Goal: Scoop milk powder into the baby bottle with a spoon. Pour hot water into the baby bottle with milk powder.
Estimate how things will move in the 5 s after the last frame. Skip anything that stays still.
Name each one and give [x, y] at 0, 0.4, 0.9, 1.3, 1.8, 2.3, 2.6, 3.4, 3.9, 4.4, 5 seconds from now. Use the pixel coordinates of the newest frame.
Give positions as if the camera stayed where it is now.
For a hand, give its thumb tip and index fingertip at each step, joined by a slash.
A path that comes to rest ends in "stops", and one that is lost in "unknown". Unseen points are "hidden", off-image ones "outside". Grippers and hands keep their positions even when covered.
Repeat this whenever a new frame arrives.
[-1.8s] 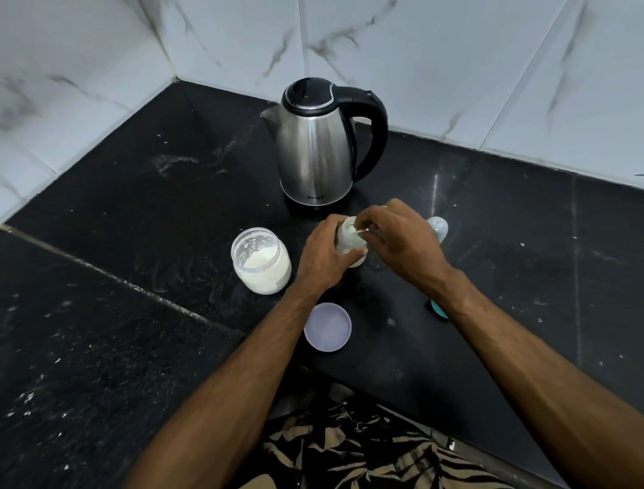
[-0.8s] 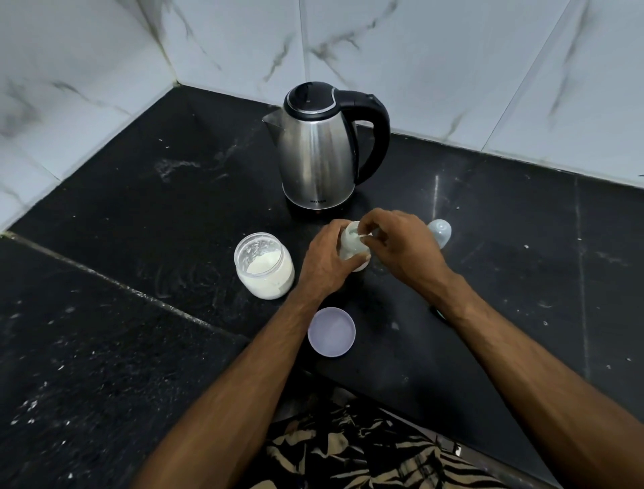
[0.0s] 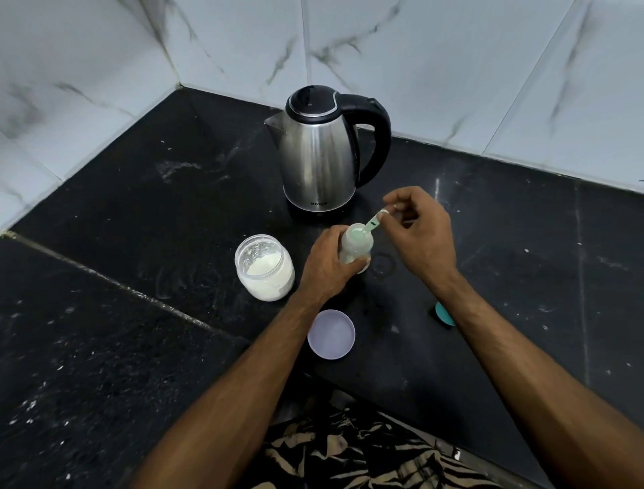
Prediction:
mint green measuring scoop: [366, 229] [369, 226] [337, 235] [283, 242] [259, 259] [262, 261] [258, 265] stops
clear baby bottle: [355, 249] [356, 251] [353, 251] [353, 251] [353, 251] [353, 251] [353, 251] [356, 245] [359, 240] stops
left hand: [369, 259]/[352, 230] [368, 269]/[337, 227] [339, 294]/[323, 260] [331, 303]/[319, 272] [327, 301]/[316, 279] [325, 299]/[317, 282] [330, 296]/[319, 279] [372, 257]/[345, 220] [372, 252]/[357, 225] [376, 251]/[356, 224] [372, 254]/[360, 230]
right hand: [384, 214]/[387, 200] [394, 211]/[401, 199] [365, 217]/[367, 212] [305, 221]/[307, 216] [267, 239]/[267, 236] [267, 248]/[266, 246] [279, 237]/[277, 236] [379, 175]/[380, 174] [372, 107]/[386, 100] [355, 108]/[371, 142] [354, 117]/[372, 148]

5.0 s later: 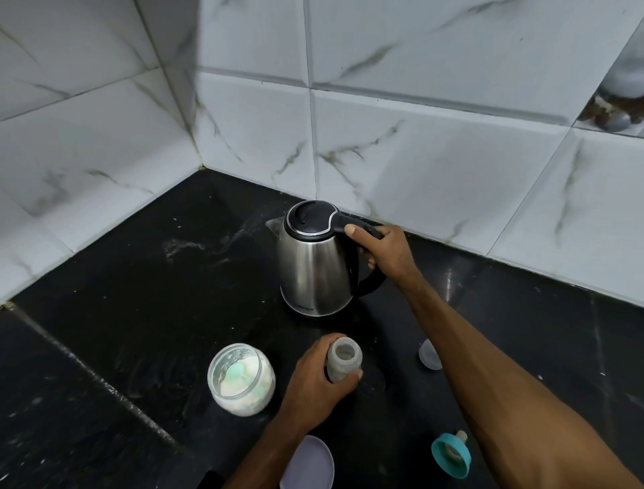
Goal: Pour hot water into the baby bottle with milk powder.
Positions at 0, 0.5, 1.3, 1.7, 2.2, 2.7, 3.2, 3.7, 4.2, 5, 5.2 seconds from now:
clear baby bottle: [343, 360] [344, 359] [332, 344] [336, 342] [349, 343] [345, 343] stops
steel electric kettle: [317, 262] [339, 260] [411, 322] [434, 343] [452, 353] stops
left hand: [360, 372]/[349, 341] [362, 378]/[343, 342] [343, 362]/[331, 327] [349, 361]/[334, 323] [359, 361]/[346, 322] [355, 361]/[342, 323] [356, 361]/[341, 322] [356, 361]/[340, 323] stops
right hand: [347, 227]/[365, 256] [391, 215]/[415, 249] [470, 260]/[510, 298] [469, 282]/[529, 308] [470, 301]/[537, 304] [454, 301]/[530, 302] [439, 297]/[514, 307] [437, 297]/[505, 296] [423, 296]/[503, 292] [423, 297]/[504, 287] [418, 297]/[502, 284]

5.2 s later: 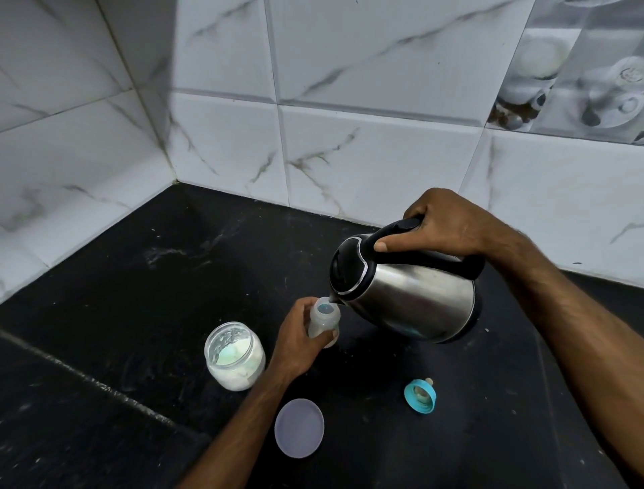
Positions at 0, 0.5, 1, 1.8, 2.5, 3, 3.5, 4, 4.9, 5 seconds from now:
right hand: [377, 247]/[435, 233] [374, 248]/[428, 237] [369, 248]/[425, 237] [367, 248]/[423, 237] [368, 247]/[426, 234] [366, 249]/[424, 236] [367, 250]/[423, 238] [367, 253]/[419, 240] stops

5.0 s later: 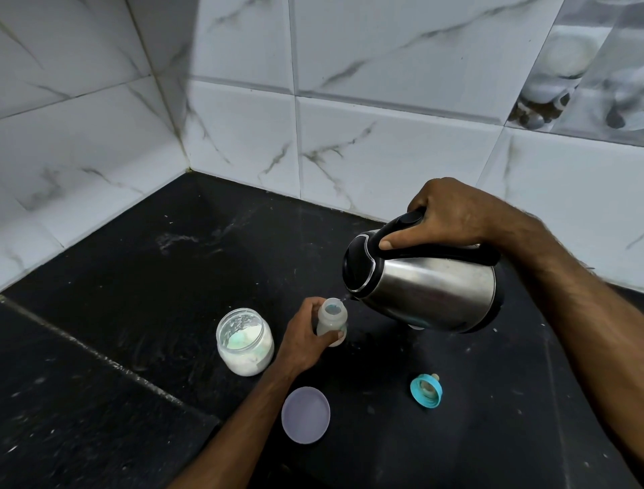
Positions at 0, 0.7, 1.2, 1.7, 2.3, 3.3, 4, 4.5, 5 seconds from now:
steel electric kettle: [422, 281] [418, 280] [417, 278] [419, 279] [418, 281] [400, 264] [332, 249] [314, 258] [315, 260]
right hand: [381, 243]/[431, 234] [378, 242]/[430, 233] [377, 241]/[432, 229] [379, 241]/[431, 231] [378, 245]/[432, 235] [404, 194]/[440, 217] [369, 200]/[388, 238] [352, 219]/[369, 254] [354, 223]/[364, 258]

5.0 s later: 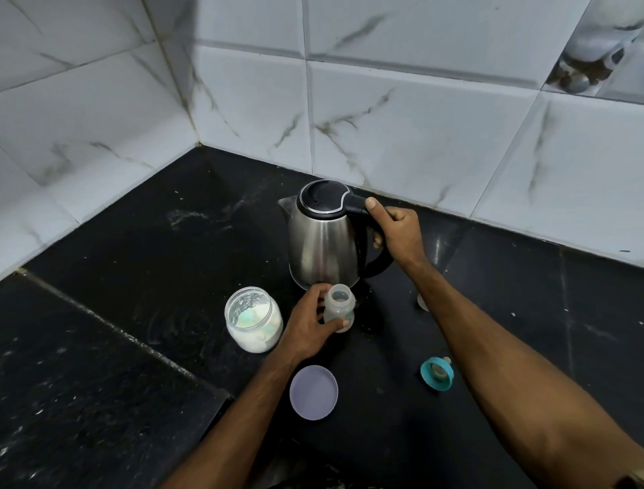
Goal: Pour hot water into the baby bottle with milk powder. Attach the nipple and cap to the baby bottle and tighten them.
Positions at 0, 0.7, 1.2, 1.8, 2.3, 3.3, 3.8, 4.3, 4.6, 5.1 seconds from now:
clear baby bottle: [339, 308] [342, 309] [352, 329] [359, 350] stops
teal ring with nipple: [437, 373] [437, 373] [427, 370] [368, 326] [363, 333] stops
left hand: [346, 324]/[335, 292] [352, 321]/[340, 293] [361, 344]/[352, 312] [370, 361]/[362, 321] stops
right hand: [368, 201]/[377, 237] [428, 334]/[459, 338] [422, 354]/[434, 355] [362, 344]/[377, 299] [358, 353]/[367, 306] [353, 352]/[364, 320] [355, 346]/[365, 317] [350, 350]/[368, 323] [347, 357]/[363, 304] [355, 351]/[364, 318]

